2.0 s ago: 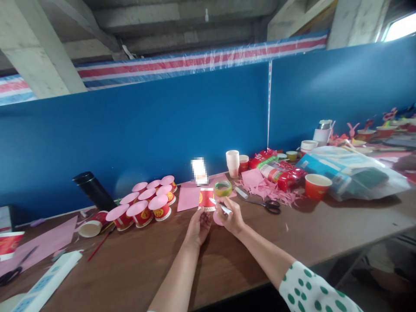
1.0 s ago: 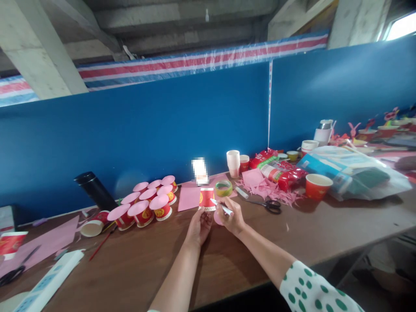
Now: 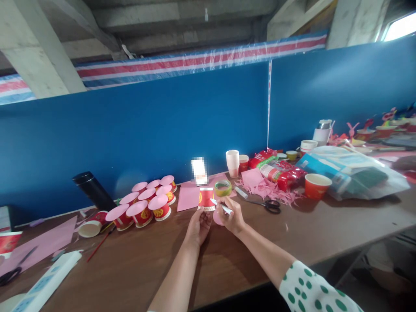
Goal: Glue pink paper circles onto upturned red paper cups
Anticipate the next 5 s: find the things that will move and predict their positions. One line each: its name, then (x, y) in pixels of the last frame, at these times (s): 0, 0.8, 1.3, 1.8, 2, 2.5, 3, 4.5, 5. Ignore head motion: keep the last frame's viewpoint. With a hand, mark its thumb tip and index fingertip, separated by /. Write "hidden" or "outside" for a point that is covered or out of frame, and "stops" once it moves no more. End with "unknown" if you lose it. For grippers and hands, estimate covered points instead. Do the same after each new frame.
right hand: (220, 205)/(218, 206) (219, 205)/(218, 206) (220, 205)/(218, 206) (220, 205)/(219, 207) (220, 205)/(219, 207) (220, 206)/(218, 206) (220, 205)/(219, 207) (217, 204)/(212, 197) (216, 204)/(212, 198)

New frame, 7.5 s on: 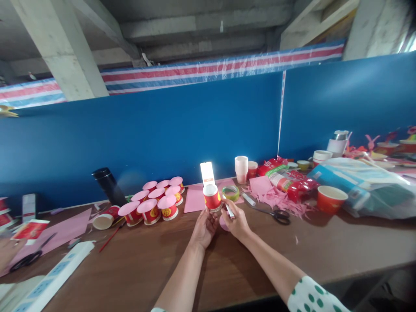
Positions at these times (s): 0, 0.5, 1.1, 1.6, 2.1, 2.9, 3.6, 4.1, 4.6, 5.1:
red paper cup: (212, 198) (211, 199) (208, 202) (210, 200) (196, 217) (196, 220) stops
white pen-shaped tool: (229, 210) (228, 210) (227, 211) (241, 196) (247, 211) (253, 217) (258, 222) stops
left hand: (209, 209)/(209, 208) (210, 210)/(206, 203) (216, 210)/(209, 203) (218, 208)/(211, 201) (200, 228)/(194, 215) (199, 230)/(183, 210) (227, 252)/(230, 238) stops
right hand: (224, 210)/(221, 202) (224, 211)/(220, 202) (224, 210)/(219, 204) (236, 194)/(234, 188) (252, 224)/(240, 211) (256, 229)/(245, 216) (251, 242)/(240, 231) (250, 242)/(239, 232) (251, 207)/(248, 200) (251, 197)/(251, 197)

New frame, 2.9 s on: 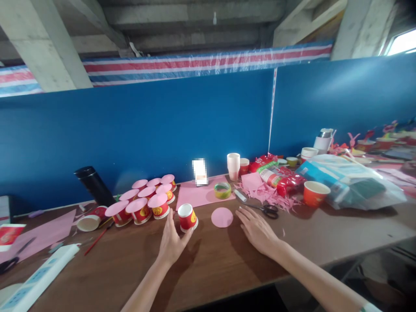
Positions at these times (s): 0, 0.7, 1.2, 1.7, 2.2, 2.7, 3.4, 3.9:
glue stick: (240, 196) (240, 196) (240, 196) (240, 196) (239, 191) (226, 215) (222, 280) (175, 273)
left hand: (190, 228)/(173, 208) (218, 248)/(221, 234) (218, 248)/(223, 234) (218, 249)/(222, 233) (218, 250)/(222, 234) (216, 246)/(220, 231) (214, 288)/(220, 276) (172, 288)/(176, 271)
right hand: (246, 224)/(236, 212) (241, 237)/(230, 227) (240, 237)/(230, 228) (242, 203)/(239, 197) (242, 194)/(242, 193) (230, 218)/(226, 218) (235, 299)/(228, 279) (272, 266)/(273, 264)

